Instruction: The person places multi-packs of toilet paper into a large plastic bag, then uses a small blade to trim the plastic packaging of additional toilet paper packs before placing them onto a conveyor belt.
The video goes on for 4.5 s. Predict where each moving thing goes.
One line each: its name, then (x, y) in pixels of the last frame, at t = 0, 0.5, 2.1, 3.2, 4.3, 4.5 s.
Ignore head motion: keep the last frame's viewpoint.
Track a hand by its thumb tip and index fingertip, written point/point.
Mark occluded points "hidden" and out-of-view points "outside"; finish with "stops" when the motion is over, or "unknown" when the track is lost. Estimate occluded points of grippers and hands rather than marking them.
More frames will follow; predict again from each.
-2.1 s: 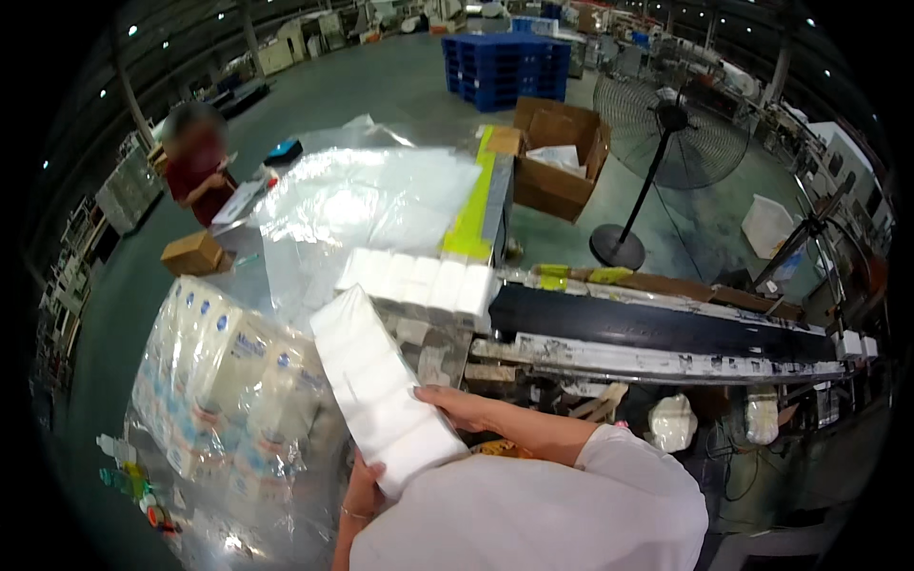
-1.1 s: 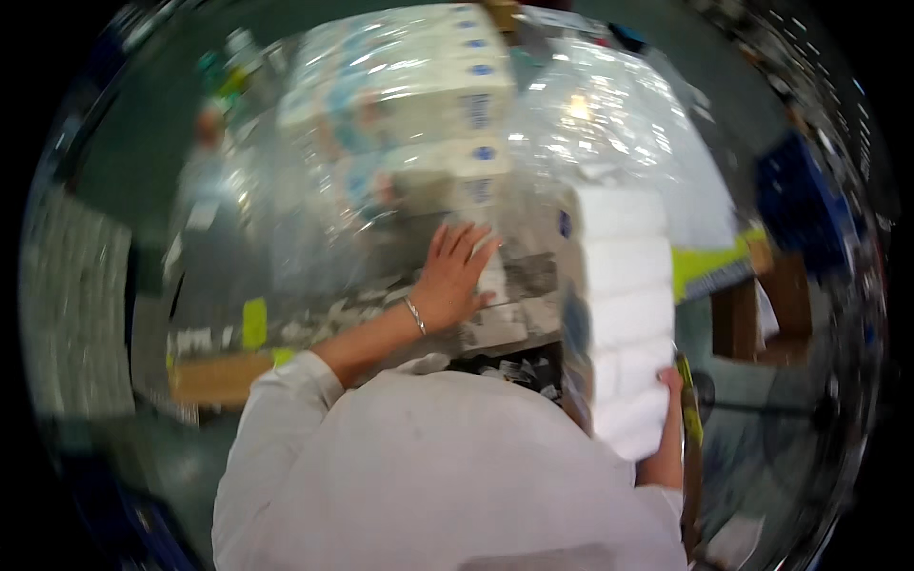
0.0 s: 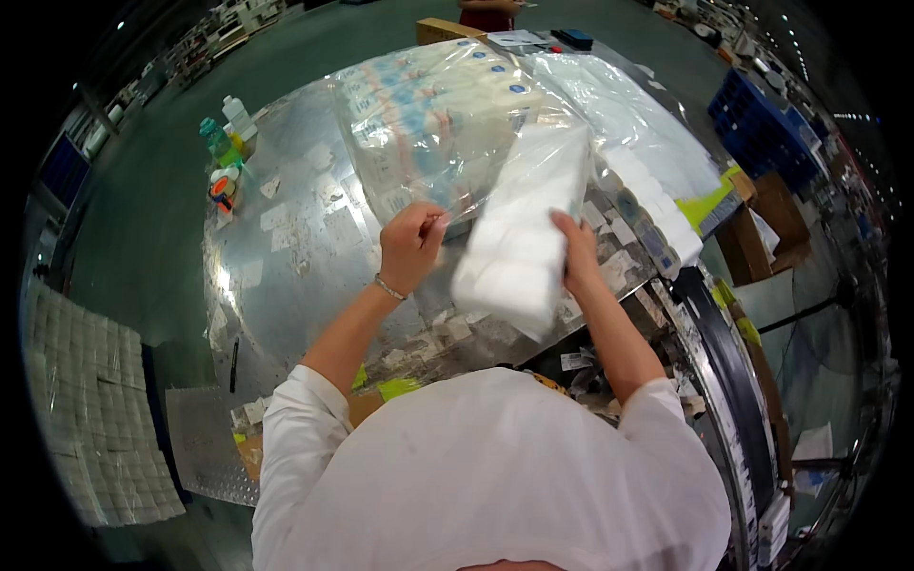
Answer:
toilet paper multi-pack: (523, 226) (480, 153) hidden hidden hidden hidden
large plastic bag of toilet paper packs: (436, 128) (435, 117) (511, 284) outside (144, 472) (144, 469)
left hand: (444, 216)/(437, 218) (441, 245)/(436, 246) (408, 386)/(402, 392) outside (163, 500)/(164, 499) (160, 499)/(166, 499)
right hand: (556, 215)/(563, 213) (518, 171)/(519, 166) (619, 247)/(613, 244) (292, 542)/(299, 545) (172, 426)/(173, 427) (170, 425)/(173, 432)

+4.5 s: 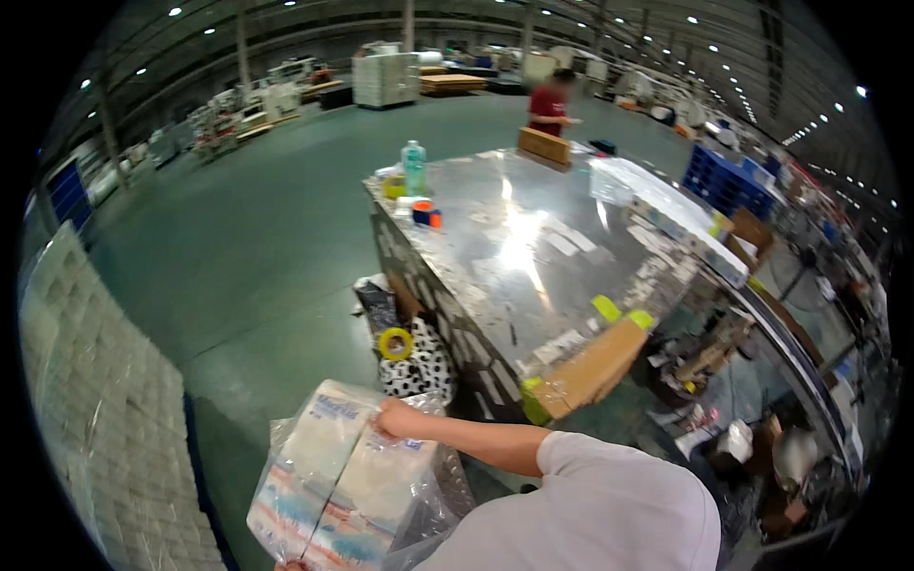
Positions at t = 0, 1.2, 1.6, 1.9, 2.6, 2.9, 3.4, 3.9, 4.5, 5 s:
large plastic bag of toilet paper packs: (347, 482) hidden hidden hidden (684, 180) (684, 180) (684, 180) (684, 180) hidden hidden
toilet paper multi-pack: (671, 221) (671, 221) (671, 221) (671, 221) (639, 218) (620, 215) (615, 216) (615, 216) (608, 217) (639, 176)
toilet paper multi-pack: (721, 260) (721, 260) (721, 260) (712, 254) (705, 242) (697, 238) (673, 243) (645, 194) stops
large clear plastic bag: hidden hidden hidden hidden hidden hidden hidden hidden (614, 187) (672, 167)
left hand: (293, 557)/(298, 558) (659, 322)/(650, 314) (666, 280)/(659, 274) (680, 258)/(673, 259) (631, 240)/(629, 245) (626, 238)/(624, 242) (682, 256)/(673, 272) (671, 236)/(661, 233) (624, 213)/(599, 205) (665, 193)/(648, 169)
right hand: (374, 426)/(382, 434) (696, 368)/(692, 366) (717, 294)/(715, 293) (683, 228)/(688, 224) (650, 228)/(651, 227) (672, 235)/(672, 233) (697, 256)/(694, 266) (651, 222)/(644, 207) (626, 201)/(628, 199) (670, 181)/(666, 180)

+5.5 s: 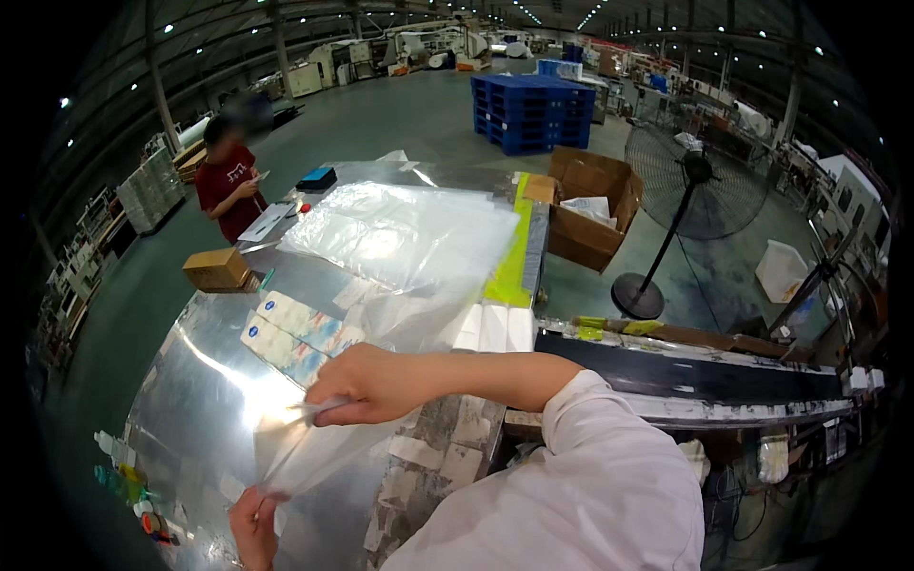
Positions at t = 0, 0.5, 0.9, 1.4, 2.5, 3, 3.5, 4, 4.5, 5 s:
toilet paper multi-pack: (290, 350) (290, 350) (290, 350) (290, 350) (290, 350) (290, 350) (290, 350) (290, 350) (286, 355) (329, 402)
large clear plastic bag: (357, 400) (355, 510) (327, 558) (324, 537) (316, 498) (360, 541) (270, 489) (318, 508) (314, 546) (294, 517)
left hand: (272, 498)/(277, 498) outside outside (344, 563)/outside outside/(261, 564) (316, 557)/(317, 569) unknown
right hand: (330, 423)/(325, 415) (272, 482)/(266, 478) (373, 568)/(377, 564) (376, 570)/(345, 550) (419, 452)/(409, 445) (338, 521)/(298, 502) (273, 310)/(233, 285) (388, 464)/(372, 449) (303, 382)/(302, 343) (351, 393)/(343, 375)

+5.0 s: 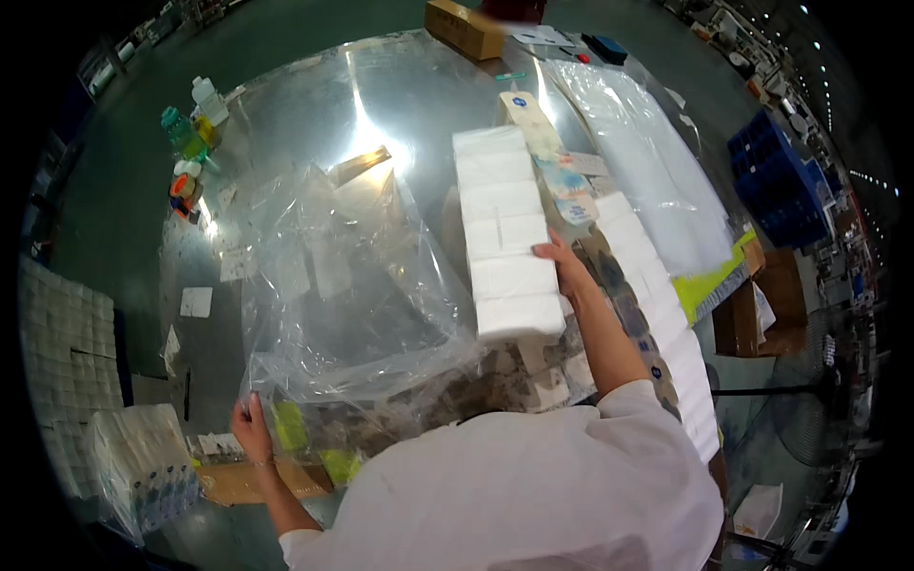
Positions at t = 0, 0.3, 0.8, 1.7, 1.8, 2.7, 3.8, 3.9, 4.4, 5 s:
toilet paper multi-pack: (507, 236) (552, 280) (475, 403) (348, 167) (353, 162) (347, 151) stops
toilet paper multi-pack: (550, 157) (550, 157) (550, 157) (550, 157) (550, 157) (535, 161) (475, 394) (473, 386) (415, 209) (372, 175)
large clear plastic bag: (350, 293) (371, 302) (395, 274) (400, 253) (401, 251) (408, 252) (382, 247) (370, 247) (383, 259) (370, 245)
left hand: (252, 399)/(254, 399) (279, 362)/(291, 373) (334, 307)/(353, 297) (375, 414)/(390, 378) (379, 418)/(397, 386) (320, 372)/(315, 357) (314, 324)/(320, 314) (313, 331)/(318, 320) (387, 390)/(389, 375) (322, 358)/(322, 351)
right hand: (537, 251)/(533, 224) (616, 310)/(599, 266) (530, 380)/(488, 357) (324, 177)/(355, 149) (317, 199)/(330, 162) (540, 182)/(567, 162) (583, 404)/(534, 354) (574, 393)/(527, 348) (406, 210)/(430, 201) (413, 275)/(409, 249)

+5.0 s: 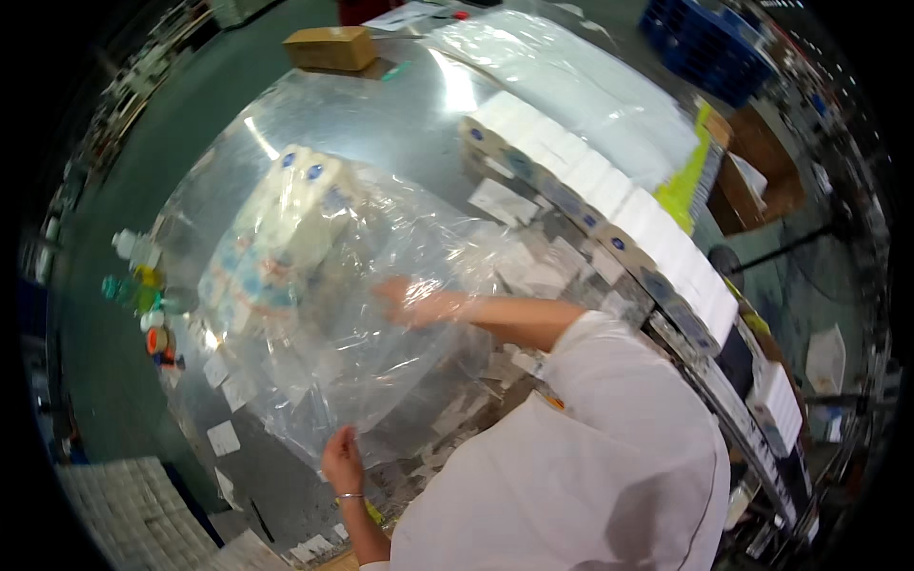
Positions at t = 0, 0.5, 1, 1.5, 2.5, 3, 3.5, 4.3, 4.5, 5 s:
large clear plastic bag: (343, 307) (343, 298) (343, 298) (343, 298) (371, 334) (308, 347) (273, 351) (367, 283) stops
toilet paper multi-pack: (536, 164) (540, 159) (509, 199) (550, 250) (462, 397) (255, 289) (223, 240) (251, 221) stops
toilet paper multi-pack: (664, 274) (664, 274) (664, 274) (664, 274) (664, 274) (664, 274) (664, 274) (555, 177) (543, 180) (556, 210)
left hand: (351, 436)/(348, 429) (451, 296)/(441, 266) (468, 224)/(474, 228) (515, 337)/(480, 291) (336, 445)/(334, 435) (365, 472)/(360, 462) (361, 507)/(344, 510) (496, 365)/(489, 343) (591, 291)/(576, 257) (531, 247)/(533, 250)
right hand: (393, 319)/(377, 295) (555, 163)/(577, 148) (540, 205)/(532, 211) (609, 256)/(586, 251) (519, 359)/(502, 360) (242, 279)/(297, 230) (199, 270)/(219, 231) (622, 187)/(627, 178) (579, 180)/(592, 169) (575, 217)/(555, 226)

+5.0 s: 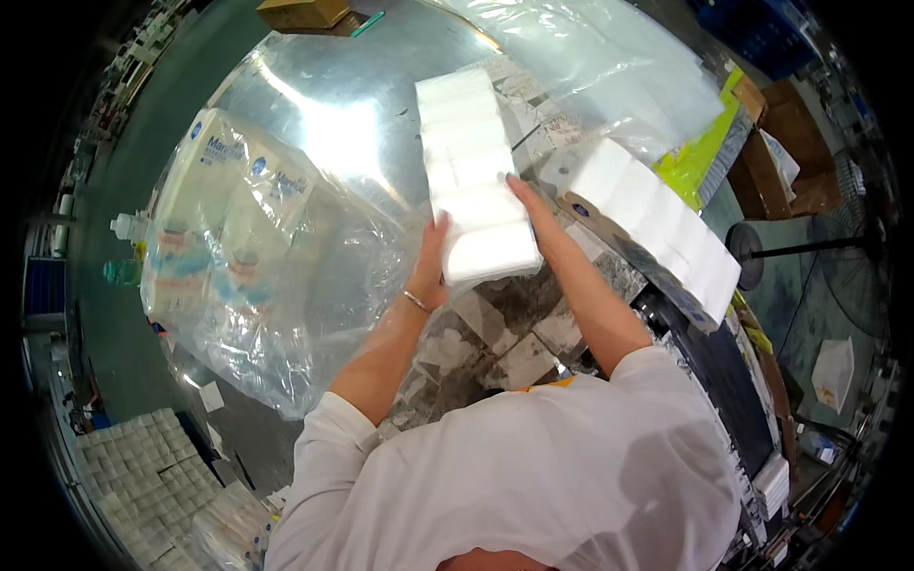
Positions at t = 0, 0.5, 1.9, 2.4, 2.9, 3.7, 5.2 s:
large clear plastic bag: (271, 257) (283, 279) (193, 356) (179, 359) (183, 322) (269, 252) (269, 276)
toilet paper multi-pack: (476, 178) (572, 273) (235, 211) (226, 183) (229, 180) hidden hidden
toilet paper multi-pack: (653, 233) (653, 233) (653, 233) (653, 233) (653, 233) (550, 126) (483, 422)
left hand: (449, 218)/(466, 217) (371, 378)/(325, 357) (220, 409)/(205, 400) (274, 422)/(262, 413) (289, 426)/(281, 412) (451, 306)/(444, 258) (294, 375)/(275, 365)
right hand: (514, 184)/(498, 190) (659, 333)/(638, 325) (203, 262)/(204, 208) (239, 297)/(220, 276) (243, 290)/(233, 273) (564, 135)/(594, 117) (586, 359)/(562, 341)

